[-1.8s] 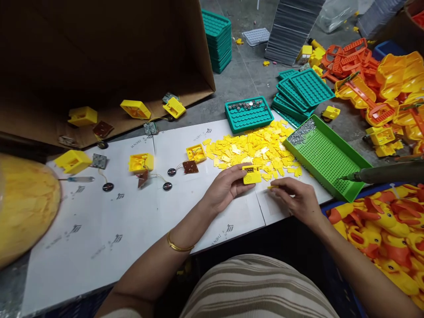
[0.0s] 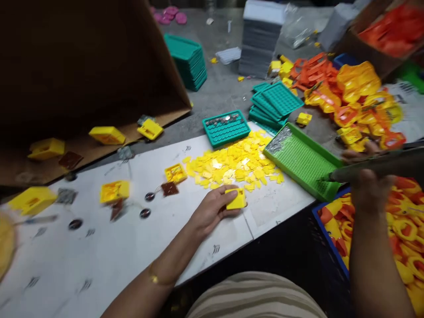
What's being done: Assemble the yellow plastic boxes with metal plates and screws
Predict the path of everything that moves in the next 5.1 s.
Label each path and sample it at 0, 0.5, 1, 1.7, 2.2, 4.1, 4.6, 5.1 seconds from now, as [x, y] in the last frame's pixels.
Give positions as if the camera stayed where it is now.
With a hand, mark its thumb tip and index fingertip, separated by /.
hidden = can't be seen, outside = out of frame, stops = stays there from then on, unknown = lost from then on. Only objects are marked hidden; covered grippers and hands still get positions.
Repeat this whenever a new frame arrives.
yellow plastic box: [235, 199] [255, 202] [270, 200] [267, 197] [267, 197] outside hidden hidden
yellow plastic box: [176, 173] [176, 173] [176, 173] [176, 173] [176, 173] [176, 173] [176, 173] [181, 192]
grey electric screwdriver: [384, 165] [370, 114] [347, 104] [336, 101] [335, 102] hidden hidden hidden
small circuit board plate: [170, 188] [170, 188] [170, 188] [170, 188] [170, 188] [170, 188] [170, 188] [197, 205]
flat yellow battery cover: [235, 197] [256, 200] [270, 198] [267, 195] [267, 195] hidden hidden hidden
left hand: [237, 193]/[237, 189] [261, 197]/[258, 192] [276, 195]/[270, 192] [272, 192]/[267, 189] [270, 192]/[267, 189] outside/[191, 313] [171, 187]/[167, 169] [193, 196]/[192, 193]
right hand: [353, 162]/[352, 148] [338, 118]/[335, 114] [323, 104]/[319, 105] [313, 104]/[308, 109] [314, 103]/[308, 107] unknown

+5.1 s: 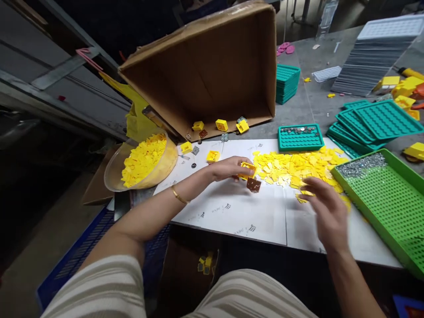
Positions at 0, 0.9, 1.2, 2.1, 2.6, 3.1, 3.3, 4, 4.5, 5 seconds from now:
yellow plastic box: [247, 170] [264, 193] [263, 199] [277, 213] [272, 211] [271, 204] [274, 205] [281, 213] [277, 213] [281, 219]
small circuit board plate: [253, 185] [276, 196] [274, 200] [283, 200] [288, 206] [284, 203] [288, 206] [291, 205] [291, 209] [300, 217]
small round black speaker: hidden hidden hidden [283, 213] [287, 218] [294, 219] [285, 228] [282, 221] [277, 222] [278, 228]
left hand: [255, 174]/[254, 174] [264, 192]/[269, 194] [267, 193]/[268, 199] [276, 203]/[288, 208] [272, 201]/[284, 211] [271, 195]/[284, 203] [274, 197]/[284, 202] [281, 207]/[291, 205] [286, 225]/[289, 210] [290, 227]/[289, 211]

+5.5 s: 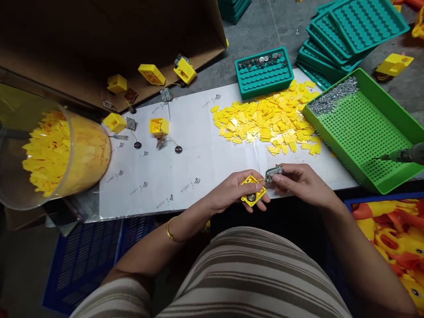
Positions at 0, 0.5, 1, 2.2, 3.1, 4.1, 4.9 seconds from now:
yellow plastic box: [252, 190] [255, 182] [253, 182] [261, 184] [261, 185] [259, 188] [259, 176]
small circuit board plate: [274, 175] [268, 171] [264, 181] [278, 197] [272, 199] [263, 191] [260, 176]
small round black speaker: [252, 196] [255, 187] [257, 186] [262, 189] hidden hidden hidden
left hand: [267, 187]/[262, 186] [261, 177]/[262, 175] [255, 176]/[262, 170] [261, 184]/[265, 173] [261, 196]/[266, 171] [261, 201]/[268, 175] [260, 178]/[263, 164]
right hand: [271, 178]/[270, 187] [268, 174]/[263, 170] [265, 185]/[254, 178] [280, 199]/[267, 193] [274, 201]/[262, 194] [269, 194]/[261, 181] unknown

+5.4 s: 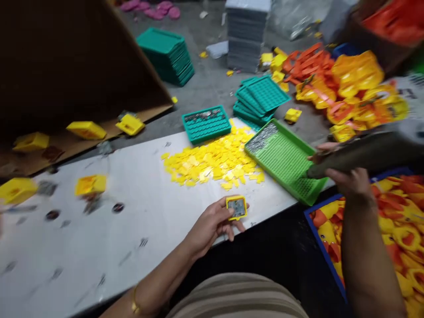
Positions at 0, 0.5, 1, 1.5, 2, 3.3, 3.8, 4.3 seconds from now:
yellow plastic box: [237, 208] [256, 199] [255, 198] [255, 198] [260, 190] [255, 200] stops
grey electric screwdriver: [368, 154] [376, 93] [339, 81] [332, 76] [388, 95] [359, 88] [355, 119] hidden
small circuit board plate: [237, 208] [256, 199] [255, 198] [255, 198] [260, 192] [255, 200] stops
left hand: [239, 208]/[243, 201] [259, 198]/[260, 195] [258, 198]/[259, 195] [257, 198]/[258, 195] [265, 193]/[269, 188] [256, 200]/[260, 198] [258, 198]/[261, 195] [258, 198]/[262, 194]
right hand: [327, 170]/[322, 150] [324, 105]/[323, 106] [305, 91]/[301, 95] [298, 89]/[296, 92] [326, 111]/[326, 110] [309, 113]/[307, 110] [303, 135]/[302, 131] unknown

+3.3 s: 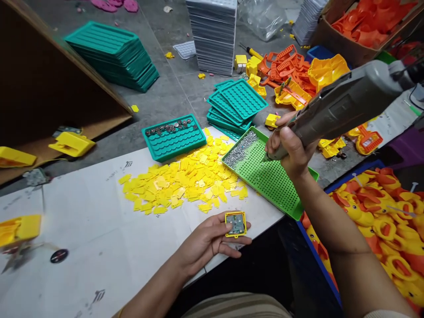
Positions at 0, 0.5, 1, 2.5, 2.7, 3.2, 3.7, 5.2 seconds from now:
yellow plastic box: [236, 223] [239, 222] [239, 221] [232, 220] [218, 219] [192, 232] [185, 232] [157, 208]
grey electric screwdriver: [335, 110] [341, 142] hidden [356, 205] [355, 175] [338, 187] stops
small circuit board plate: [236, 223] [239, 222] [239, 221] [232, 220] [219, 222] hidden hidden hidden
left hand: [237, 225]/[243, 219] [239, 223]/[244, 214] [240, 222]/[244, 214] [228, 219]/[236, 215] [210, 211]/[228, 214] [195, 246]/[198, 215] [185, 247]/[192, 216] [148, 208]/[161, 195]
right hand: [284, 132]/[282, 127] [279, 158]/[279, 151] unknown

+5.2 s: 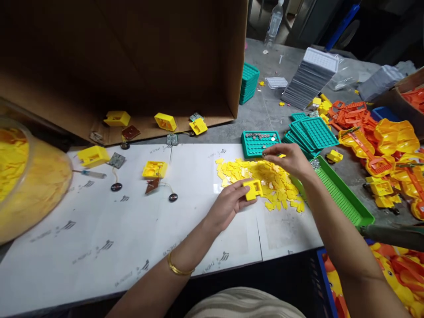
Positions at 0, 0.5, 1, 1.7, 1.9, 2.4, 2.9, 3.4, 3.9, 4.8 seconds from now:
yellow plastic box: [253, 189] [246, 189] [249, 191] [247, 186] [244, 185] [243, 188] [244, 189] [248, 186] [248, 183] [255, 195]
silver button battery: [264, 156] hidden hidden [250, 183] [248, 181] [248, 181] [249, 181] [250, 181] [250, 178] [253, 190]
left hand: [250, 187]/[255, 181] [250, 185]/[251, 181] [253, 188]/[252, 181] [245, 183]/[246, 183] [243, 181]/[244, 180] [248, 183]/[250, 182] [250, 185]/[250, 180] [244, 183]/[249, 180] [245, 181]/[250, 174] [260, 198]/[254, 185]
right hand: [262, 159]/[262, 157] [255, 184]/[252, 187] [257, 187]/[256, 189] [265, 149]/[262, 148] [263, 156]/[262, 155] [252, 185]/[251, 186] [253, 188]/[250, 191] [256, 183]/[252, 176] [254, 189]/[251, 186] [266, 170]/[263, 169]

